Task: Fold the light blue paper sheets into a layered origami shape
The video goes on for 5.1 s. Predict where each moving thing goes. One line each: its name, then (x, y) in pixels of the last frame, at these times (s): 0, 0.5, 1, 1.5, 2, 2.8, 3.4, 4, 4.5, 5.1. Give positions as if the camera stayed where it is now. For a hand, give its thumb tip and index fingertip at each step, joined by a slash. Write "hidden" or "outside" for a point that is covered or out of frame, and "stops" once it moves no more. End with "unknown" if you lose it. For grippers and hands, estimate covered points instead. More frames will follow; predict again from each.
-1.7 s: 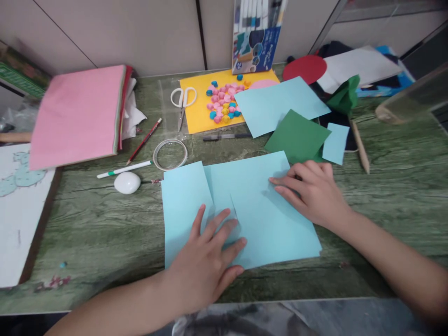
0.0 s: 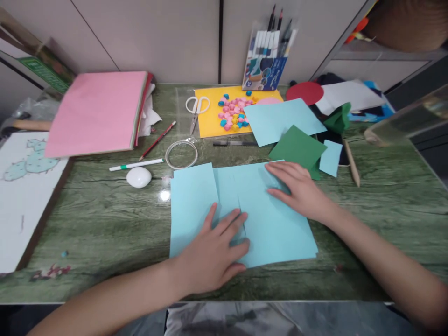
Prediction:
light blue folded paper piece: (256, 196) (258, 197) (257, 198) (259, 199) (278, 171) (262, 223) (257, 222) (262, 221) (267, 218) (258, 221)
left hand: (246, 269)/(248, 246) (246, 268)/(247, 242) (243, 261)/(246, 242) (242, 258)/(246, 241) (233, 249)/(246, 243) (236, 219)/(238, 205) (236, 218)/(239, 198) unknown
right hand: (270, 190)/(265, 167) (265, 185)/(262, 170) (262, 183)/(264, 179) (261, 185)/(260, 172) (304, 183)/(299, 181) (265, 240)/(259, 236) (267, 236)/(253, 228) (295, 226)/(276, 212) (295, 229)/(268, 226) (265, 216)/(262, 210)

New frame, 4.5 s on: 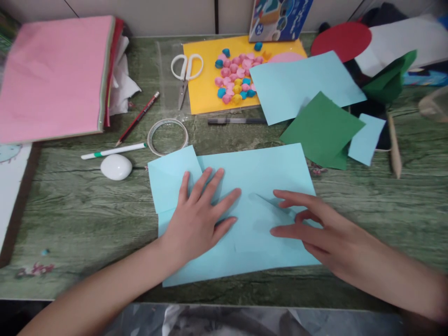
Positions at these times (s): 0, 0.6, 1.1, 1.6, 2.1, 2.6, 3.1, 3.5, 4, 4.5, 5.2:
light blue folded paper piece: (273, 219) (262, 222) (264, 220) (257, 215) (252, 204) (249, 201) stops
right hand: (308, 235)/(273, 230) (270, 217)/(267, 208) (273, 259)/(252, 238) (240, 265)/(242, 221) (248, 260)/(246, 220) (248, 256)/(237, 222) (248, 262)/(235, 223) stops

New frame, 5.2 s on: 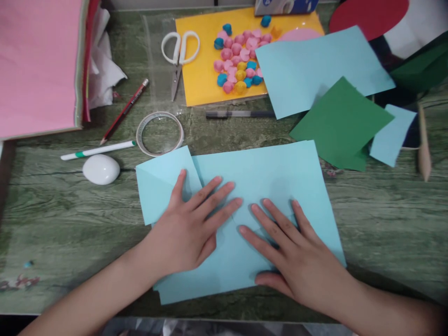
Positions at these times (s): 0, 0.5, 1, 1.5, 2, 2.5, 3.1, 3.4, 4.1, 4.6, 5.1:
left hand: (218, 230)/(242, 202) (210, 220)/(233, 193) (211, 220)/(234, 194) (226, 240)/(245, 215) (230, 250)/(250, 222) (232, 252)/(253, 222) (225, 243)/(250, 219) (216, 221)/(231, 193) (218, 228)/(237, 201) (220, 235)/(244, 211) (220, 237)/(245, 215)

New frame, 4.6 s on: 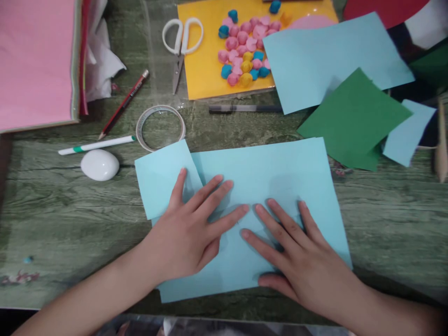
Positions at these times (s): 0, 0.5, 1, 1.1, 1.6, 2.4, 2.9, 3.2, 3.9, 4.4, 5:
left hand: (222, 235)/(247, 210) (222, 237)/(248, 215) (225, 247)/(247, 218) (225, 249)/(251, 226) (228, 256)/(250, 228) (228, 255)/(251, 228) (227, 258)/(251, 237) (224, 260)/(248, 243) (226, 260)/(247, 243) (226, 259)/(246, 242) (229, 261)/(248, 243)

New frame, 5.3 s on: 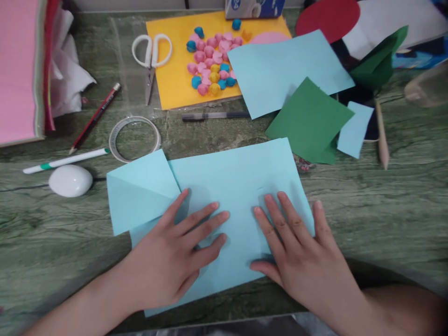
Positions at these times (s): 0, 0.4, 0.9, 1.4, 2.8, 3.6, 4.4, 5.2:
light blue folded paper piece: (241, 209) (242, 209) (241, 207) (236, 205) stops
left hand: (210, 262)/(227, 243) (210, 262)/(227, 242) (209, 262)/(227, 243) (200, 262)/(225, 242) (196, 232)/(222, 206) (198, 234)/(220, 206) (219, 264)/(237, 235) (228, 262)/(242, 231)
right hand: (249, 262)/(256, 210) (258, 251)/(272, 202) (238, 297)/(232, 236) (240, 279)/(226, 231) (234, 277)/(220, 228) (235, 278)/(221, 229) (275, 225)/(246, 213) (272, 228)/(246, 213)

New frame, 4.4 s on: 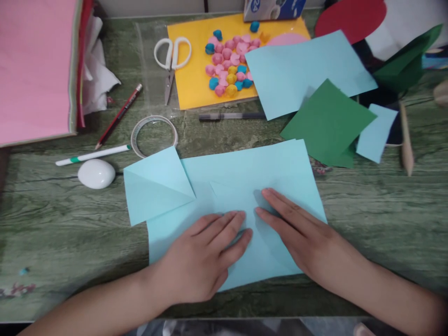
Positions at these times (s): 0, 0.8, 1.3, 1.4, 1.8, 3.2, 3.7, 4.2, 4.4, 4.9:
light blue folded paper piece: (246, 204) (247, 205) (246, 206) (246, 206) (250, 205) (238, 201) (246, 196) (253, 201) (254, 207) (255, 207)
large light blue paper sheets: (237, 219) (237, 219) (235, 221) (234, 222) (234, 222) (233, 236) (235, 230) (235, 236) stops
left hand: (231, 261)/(250, 233) (240, 260)/(255, 230) (227, 262)/(245, 238) (227, 260)/(245, 237) (226, 259)/(244, 237) (235, 245)/(244, 234) unknown
right hand: (289, 227)/(259, 212) (285, 229)/(259, 213) (254, 229)/(258, 209) (251, 225)/(256, 206) (273, 211)/(276, 193) (251, 219)/(242, 177) (268, 210)/(260, 171) (285, 201)/(272, 165) (289, 198)/(274, 163) (280, 195)/(274, 160)

